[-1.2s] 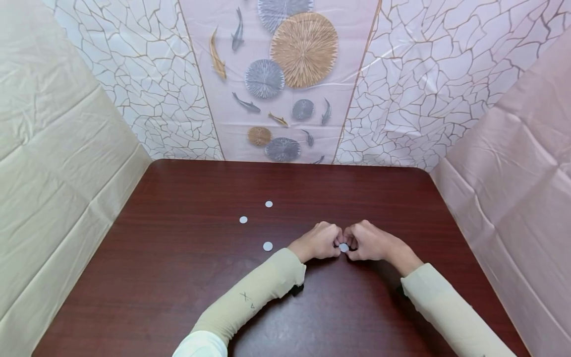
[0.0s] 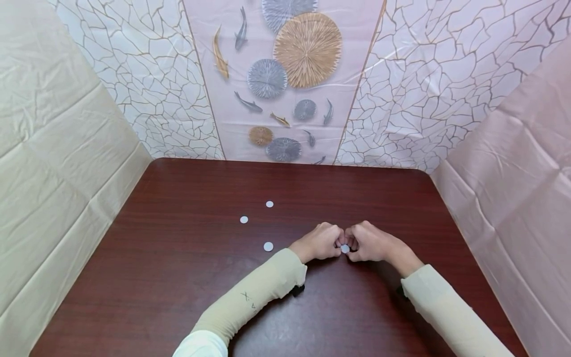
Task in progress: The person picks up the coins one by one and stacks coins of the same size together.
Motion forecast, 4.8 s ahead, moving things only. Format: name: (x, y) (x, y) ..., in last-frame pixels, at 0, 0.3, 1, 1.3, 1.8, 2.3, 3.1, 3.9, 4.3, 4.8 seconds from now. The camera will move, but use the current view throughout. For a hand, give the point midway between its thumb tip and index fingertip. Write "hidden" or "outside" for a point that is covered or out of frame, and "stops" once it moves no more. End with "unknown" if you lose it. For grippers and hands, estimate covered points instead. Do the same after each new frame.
left hand: (345, 246) (344, 246) (340, 240) (327, 228) (286, 213) (254, 211) (249, 219) stops

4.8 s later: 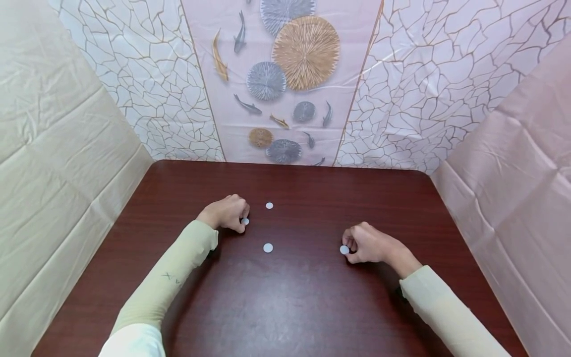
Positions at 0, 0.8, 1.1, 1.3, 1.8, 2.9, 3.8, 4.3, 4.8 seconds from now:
small silver coin: (245, 221) (243, 224) (240, 228) (236, 231) (226, 241) (216, 246) stops
left hand: (248, 222) (246, 224) (242, 228) (238, 231) (227, 240) (218, 246) stops
right hand: (351, 251) (351, 251) (351, 251) (351, 251) (351, 251) (351, 251) (323, 227) (294, 215) (279, 207)

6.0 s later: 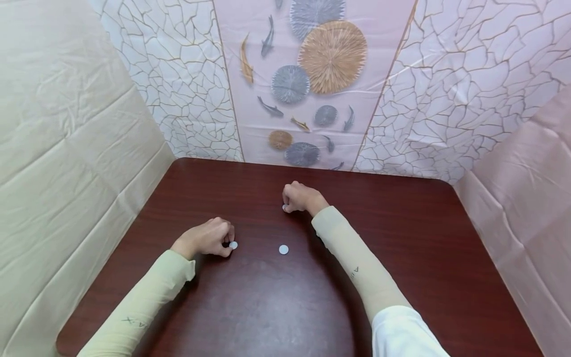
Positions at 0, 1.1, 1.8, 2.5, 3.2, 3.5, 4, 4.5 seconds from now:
small silver coin: (285, 207) (277, 213) (256, 228) (237, 242) (233, 245) stops
right hand: (292, 207) (285, 213) (264, 228) (248, 243) (245, 246) stops

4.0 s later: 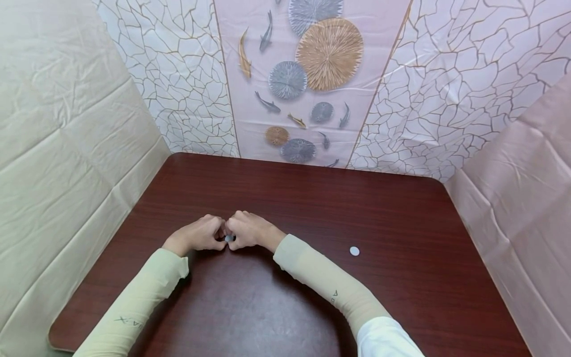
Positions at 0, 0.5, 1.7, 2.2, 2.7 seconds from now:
right hand: (241, 241) (240, 241) (241, 241) (241, 239) (267, 224)

